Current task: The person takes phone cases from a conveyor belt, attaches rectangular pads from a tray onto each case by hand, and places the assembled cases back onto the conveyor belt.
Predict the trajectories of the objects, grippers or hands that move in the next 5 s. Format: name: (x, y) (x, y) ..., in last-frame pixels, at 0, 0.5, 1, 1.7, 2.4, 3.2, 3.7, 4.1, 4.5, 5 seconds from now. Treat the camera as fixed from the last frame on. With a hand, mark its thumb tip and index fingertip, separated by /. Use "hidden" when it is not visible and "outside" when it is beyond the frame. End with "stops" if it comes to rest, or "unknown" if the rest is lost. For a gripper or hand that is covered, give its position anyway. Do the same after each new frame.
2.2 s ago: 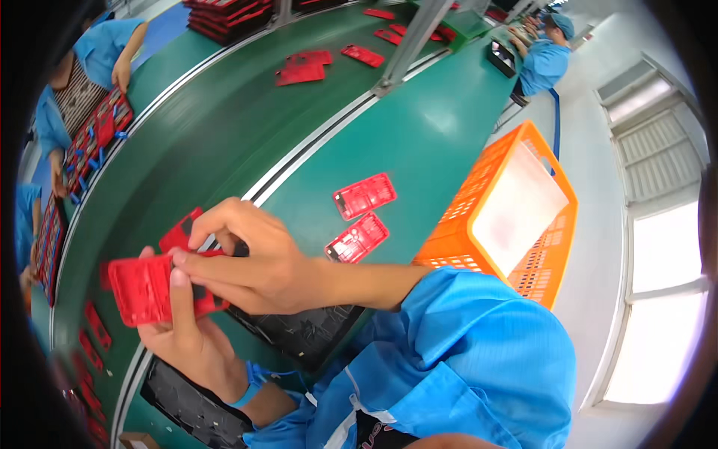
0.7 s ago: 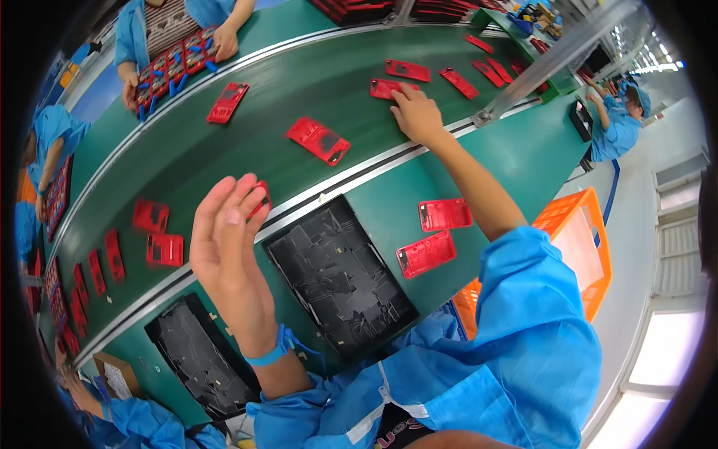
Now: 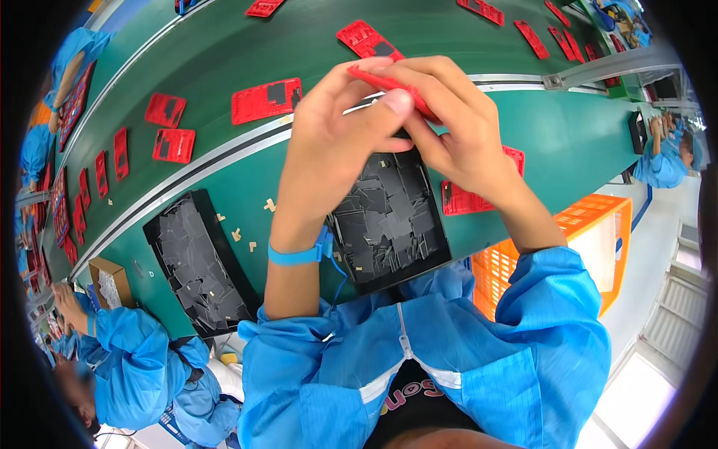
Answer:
red phone case: (395, 90) (102, 168) (74, 225) (197, 136) (165, 135) (266, 80) (260, 118) (297, 107) (342, 40) (285, 83)
red phone case: (532, 39) (532, 39) (532, 39) (532, 39) (532, 39) (532, 39) (532, 39) (532, 39) (532, 39) (458, 23)
black rectangular pad: hidden hidden (337, 135) (330, 114) (273, 114) (299, 107) (333, 136) (349, 140) (365, 46) (327, 65)
left hand: (402, 97)/(388, 68) (269, 95)/(239, 45) (281, 83)/(248, 49) (287, 78)/(286, 61) (333, 98)/(295, 53) (320, 99)/(294, 51) (336, 104)/(313, 77) (350, 103)/(331, 64) (284, 73)/(267, 48) (283, 61)/(299, 58)
right hand: (404, 108)/(383, 70) (371, 148)/(378, 140) (407, 121)/(405, 109) (383, 105)/(381, 65) (416, 73)/(422, 46) (389, 89)/(392, 60) (363, 122)/(362, 98) (364, 123)/(371, 131) (391, 38)/(400, 48) (459, 37)/(469, 12)

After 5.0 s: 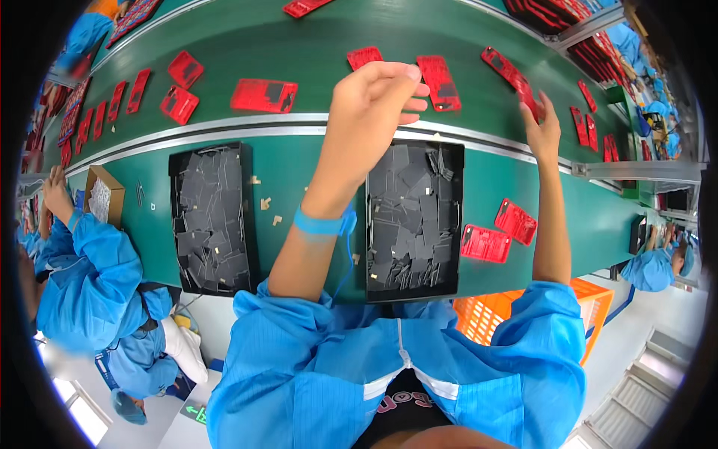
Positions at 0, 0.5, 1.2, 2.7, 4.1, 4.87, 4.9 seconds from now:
red phone case: (527, 98) (284, 111) (307, 151) (561, 100) (470, 70) (416, 84) (416, 84)
black rectangular pad: hidden hidden hidden (476, 90) (459, 96) (441, 129) (439, 128)
left hand: (421, 70)/(419, 72) (381, 58)/(369, 52) (378, 64)/(366, 57) (433, 89)/(413, 44) (438, 94)/(416, 51) (449, 103)/(445, 74) (448, 101)/(443, 72)
right hand: (524, 110)/(539, 92) (458, 160)/(466, 157) (423, 186)/(423, 177) (510, 106)/(512, 89) (479, 109)/(491, 90) (448, 115)/(452, 128) (447, 111)/(450, 124)

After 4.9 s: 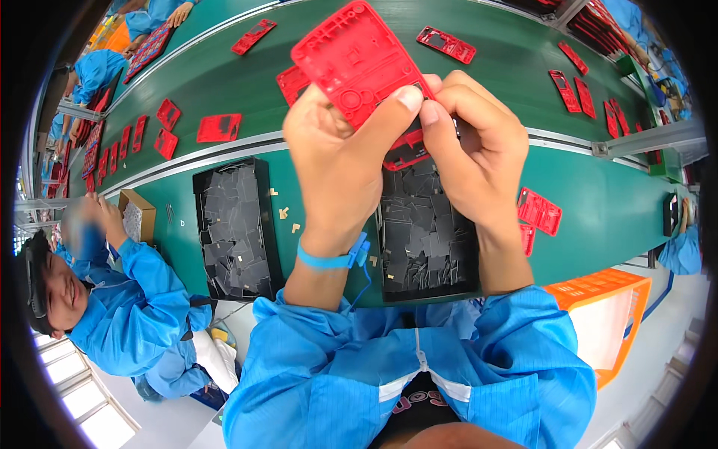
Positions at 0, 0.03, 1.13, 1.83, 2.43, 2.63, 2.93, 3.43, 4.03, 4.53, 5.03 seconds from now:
red phone case: (366, 83) (368, 83) (324, 73) stops
red phone case: (586, 97) (586, 97) (560, 91) (404, 75) (381, 70) (378, 69) (373, 76) (387, 80) (374, 60) (431, 63) (433, 71)
black rectangular pad: (413, 121) (412, 121) (431, 85) stops
black rectangular pad: hidden hidden hidden hidden (440, 173) (442, 171) (451, 172) (445, 150) (428, 99) (459, 98) (451, 94)
left hand: (408, 93)/(398, 67) (408, 91)/(397, 66) (316, 63)/(328, 51) (368, 91)/(364, 73) (359, 86)/(352, 67) (359, 88)/(367, 57) (356, 92)/(376, 55) (381, 83)/(381, 61) (408, 98)/(376, 56) (398, 89)/(395, 60) (411, 98)/(399, 66)
right hand: (414, 106)/(422, 118) (414, 103)/(421, 115) (562, 95)/(573, 92) (462, 152)/(460, 129) (439, 179)/(448, 169) (431, 179)/(458, 175) (432, 185)/(480, 179) (461, 117)/(448, 101) (429, 118)/(439, 86) (472, 101)/(479, 62) (470, 101)/(475, 77)

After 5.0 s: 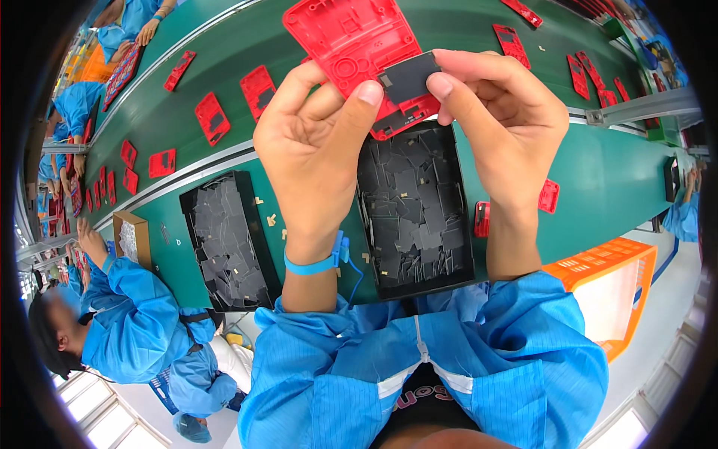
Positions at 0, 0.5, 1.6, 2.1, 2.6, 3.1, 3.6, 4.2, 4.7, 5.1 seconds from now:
red phone case: (522, 11) (522, 11) (522, 11) (514, 4) (372, 80) (312, 84) (306, 66) (304, 68) (332, 68) (345, 59)
black rectangular pad: (409, 77) (391, 76) (394, 59) (427, 50) stops
black rectangular pad: hidden hidden hidden hidden hidden hidden (437, 105) (429, 113) (423, 118) (399, 73)
left hand: (370, 87)/(354, 54) (359, 89)/(341, 51) (365, 75)/(332, 51) (343, 66)/(334, 44) (367, 78)/(366, 67) (343, 85)/(335, 53) (306, 67)/(316, 42) (298, 66)/(290, 50) (335, 69)/(322, 50) (365, 83)/(340, 47)
right hand: (437, 81)/(440, 54) (416, 89)/(413, 62) (413, 57)/(416, 76) (512, 11)/outside (444, 82)/(435, 34) (419, 165)/(432, 155) (447, 115)/(433, 77) (423, 167)/(423, 151) (440, 124)/(449, 109) (427, 80)/(433, 52)

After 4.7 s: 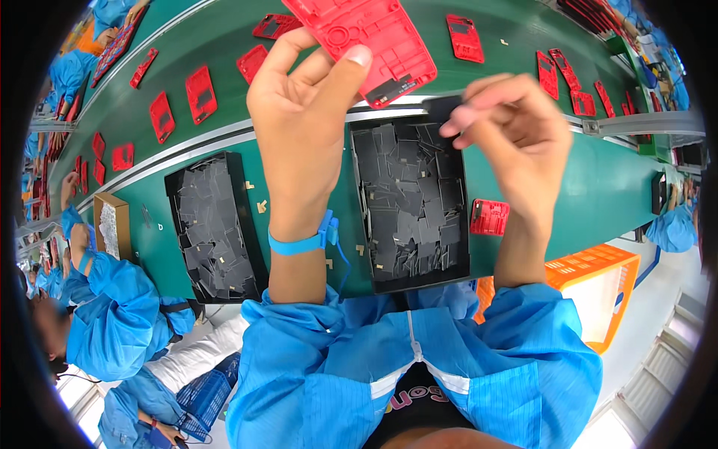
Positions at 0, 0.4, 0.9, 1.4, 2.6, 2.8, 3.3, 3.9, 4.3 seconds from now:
red phone case: (368, 43) (387, 35) (388, 36) (352, 40) (490, 43) (464, 52) stops
red phone case: (604, 99) (604, 99) (604, 99) (604, 99) (604, 99) (604, 99) (604, 99) (576, 56) (400, 134)
black rectangular pad: (444, 110) (431, 60) (424, 64) (378, 69) (490, 51) (467, 62) stops
left hand: (359, 47)/(343, 26) (392, 66)/(366, 25) (381, 71)/(358, 23) (383, 63)/(364, 29) (364, 37)/(350, 16) (357, 50)/(352, 27) (350, 46)/(364, 34) (372, 51)/(386, 48) (377, 130)/(374, 109)
right hand: (459, 118)/(470, 104) (456, 72)/(468, 45) (446, 81)/(451, 50) (409, 89)/(419, 72) (494, 49)/(494, 67) (504, 54)/(505, 66) (531, 85)/(558, 76) (573, 70)/(571, 62) (456, 134)/(430, 95)

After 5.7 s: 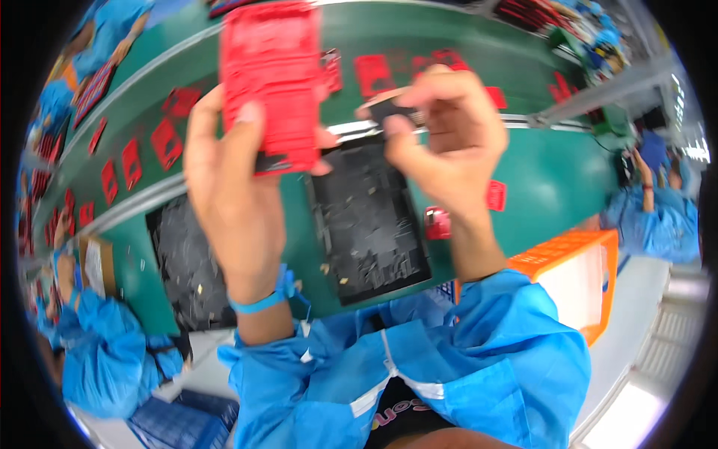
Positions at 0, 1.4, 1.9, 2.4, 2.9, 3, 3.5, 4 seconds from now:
red phone case: (271, 88) (310, 76) (321, 66) (440, 55) (533, 29) (624, 7) (461, 51) (493, 75)
black rectangular pad: (392, 111) (355, 104) (353, 104) (552, 100) (480, 63) (476, 62) (465, 58) (495, 81)
left hand: (238, 106)/(261, 76) (315, 118)/(297, 84) (317, 118)/(300, 89) (270, 110)/(267, 92) (297, 112)/(285, 93) (321, 107)/(305, 83) (202, 97)/(215, 70) (90, 152)/(108, 119)
right hand: (384, 125)/(398, 98) (383, 106)/(386, 86) (377, 114)/(380, 90) (321, 132)/(329, 104) (320, 140)/(338, 138) (340, 129)/(355, 135) (465, 54)/(460, 64) (288, 355)/(281, 306)

